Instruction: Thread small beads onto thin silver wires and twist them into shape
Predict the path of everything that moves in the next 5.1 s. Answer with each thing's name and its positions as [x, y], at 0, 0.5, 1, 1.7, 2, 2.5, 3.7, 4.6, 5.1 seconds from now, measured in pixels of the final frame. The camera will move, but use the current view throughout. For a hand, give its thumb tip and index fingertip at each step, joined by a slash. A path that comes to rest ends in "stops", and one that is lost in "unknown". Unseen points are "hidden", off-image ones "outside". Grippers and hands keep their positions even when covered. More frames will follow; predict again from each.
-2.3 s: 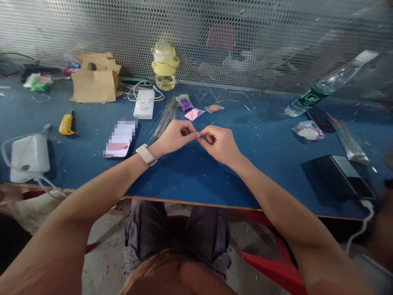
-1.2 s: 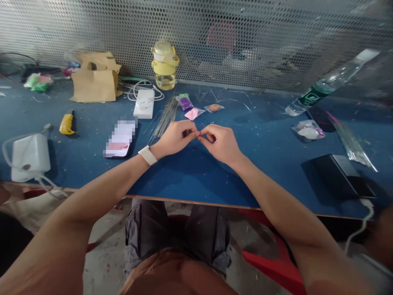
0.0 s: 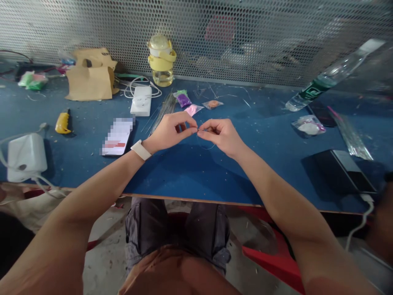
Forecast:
right hand: [194, 133]/[198, 135] [193, 134]/[198, 136] [197, 132]/[198, 135] [199, 131]/[198, 138] [196, 129]/[200, 131] [194, 138]/[196, 138] [200, 128]/[199, 139] [196, 132]/[198, 136] [193, 130]/[200, 135]

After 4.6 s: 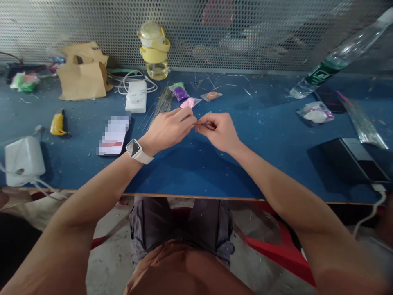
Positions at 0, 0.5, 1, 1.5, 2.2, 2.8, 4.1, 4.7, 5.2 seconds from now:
curved thin silver wire: [196, 128] [199, 135] [197, 130] [196, 126] [196, 125] [196, 126] [203, 128] [201, 128] [203, 121]
right hand: [194, 127]/[196, 130] [190, 125]/[199, 130] [193, 124]/[196, 128] [195, 125]/[196, 128] [196, 125]/[198, 129] [196, 128]/[198, 130] [203, 101]/[209, 118] [197, 109]/[205, 114] [205, 103]/[208, 108]

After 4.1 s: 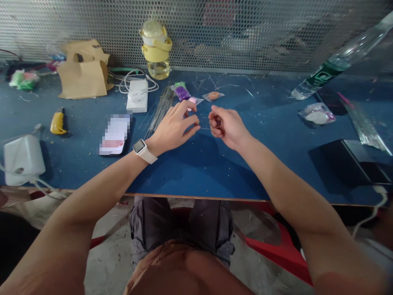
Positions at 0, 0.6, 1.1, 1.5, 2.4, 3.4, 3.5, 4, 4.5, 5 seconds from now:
curved thin silver wire: [205, 128] [202, 128] [205, 121] [204, 119] [203, 120] [202, 119] [202, 120] [205, 128] [200, 131] [197, 135]
left hand: [197, 126]/[196, 127] [196, 126]/[192, 127] [196, 127]/[194, 126] [196, 120]/[195, 118] [193, 117]/[195, 117] [191, 120]/[194, 121] [193, 121]/[196, 121] [202, 120]/[205, 116] [185, 98]/[198, 117] [192, 96]/[191, 122]
right hand: [206, 101]/[211, 118] [200, 109]/[207, 114] [207, 103]/[210, 108] [211, 112]/[211, 108] [208, 112]/[208, 111] [205, 104]/[207, 115] [208, 102]/[208, 114] [210, 103]/[208, 111] [205, 110]/[205, 117] [204, 111]/[201, 118]

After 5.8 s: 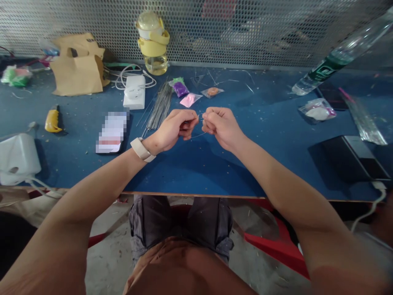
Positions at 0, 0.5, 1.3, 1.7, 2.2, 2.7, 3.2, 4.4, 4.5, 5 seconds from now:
curved thin silver wire: [198, 136] [195, 133] [195, 122] [198, 121] [196, 134] [195, 134] [196, 135] [189, 137] [190, 138] [191, 141]
left hand: [197, 113]/[189, 127] [190, 103]/[178, 118] [196, 99]/[188, 115] [195, 96]/[187, 113] [199, 102]/[188, 119] [197, 100]/[187, 114] [199, 111]/[193, 111] [193, 109]/[189, 113] [192, 109]/[189, 114] [188, 115]/[188, 121]
right hand: [196, 113]/[216, 125] [198, 109]/[210, 125] [197, 110]/[199, 117] [202, 104]/[208, 115] [200, 108]/[202, 119] [200, 108]/[200, 119] [199, 112]/[201, 121] [197, 116]/[192, 122] [195, 117]/[192, 123] [192, 125]/[193, 131]

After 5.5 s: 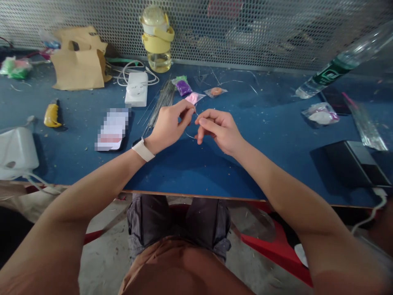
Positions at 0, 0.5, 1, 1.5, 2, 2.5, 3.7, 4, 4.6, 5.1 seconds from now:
curved thin silver wire: [193, 137] [197, 135] [201, 132] [209, 115] [214, 106] [209, 106] [224, 95] [206, 110] [203, 121] [204, 121]
straight thin silver wire: hidden hidden hidden hidden hidden [191, 128] [188, 117] [185, 114] [187, 117] [176, 135]
left hand: [192, 111]/[193, 117] [198, 108]/[197, 114] [196, 97]/[198, 111] [191, 119]/[193, 118] [185, 124]/[185, 126] [187, 126]/[184, 128] [180, 118]/[183, 120] [184, 110]/[190, 113] [187, 117]/[192, 116] [191, 114]/[196, 115]
right hand: [197, 118]/[196, 125] [206, 105]/[204, 110] [209, 99]/[210, 108] [231, 84]/[229, 94] [238, 86]/[232, 92] [232, 89]/[229, 95] [248, 83]/[243, 89] [225, 92]/[225, 98] [214, 108]/[212, 109] [220, 102]/[219, 104]

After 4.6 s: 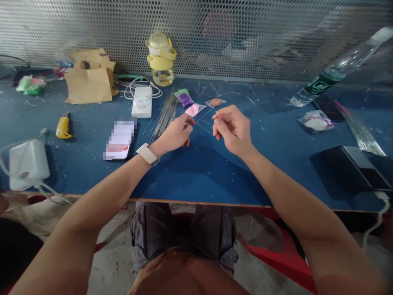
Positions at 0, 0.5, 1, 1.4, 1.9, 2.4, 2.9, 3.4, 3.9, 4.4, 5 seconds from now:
curved thin silver wire: [206, 131] [207, 132] [207, 127] [205, 129] [210, 129] [211, 132] [210, 130] [206, 132] [205, 137] [205, 135] [208, 118]
straight thin silver wire: [190, 127] [180, 144] [184, 132] [186, 121] [187, 121] [185, 121] [187, 116] [183, 114] [185, 117] [190, 115] [192, 121]
left hand: [190, 127]/[194, 126] [194, 125]/[199, 125] [193, 123]/[198, 126] [190, 118]/[198, 113] [196, 122]/[200, 118] [194, 117]/[200, 113] [195, 112]/[200, 111] [193, 107]/[197, 108] [193, 113]/[203, 114] [190, 113]/[198, 111] [199, 122]/[205, 122]
right hand: [216, 119]/[213, 120] [221, 115]/[220, 116] [222, 116]/[217, 117] [215, 122]/[211, 124] [227, 106]/[223, 108] [226, 109]/[219, 112] [237, 100]/[231, 106] [239, 97]/[229, 125] [228, 104]/[218, 119] [231, 105]/[219, 112] [215, 115]/[206, 119]

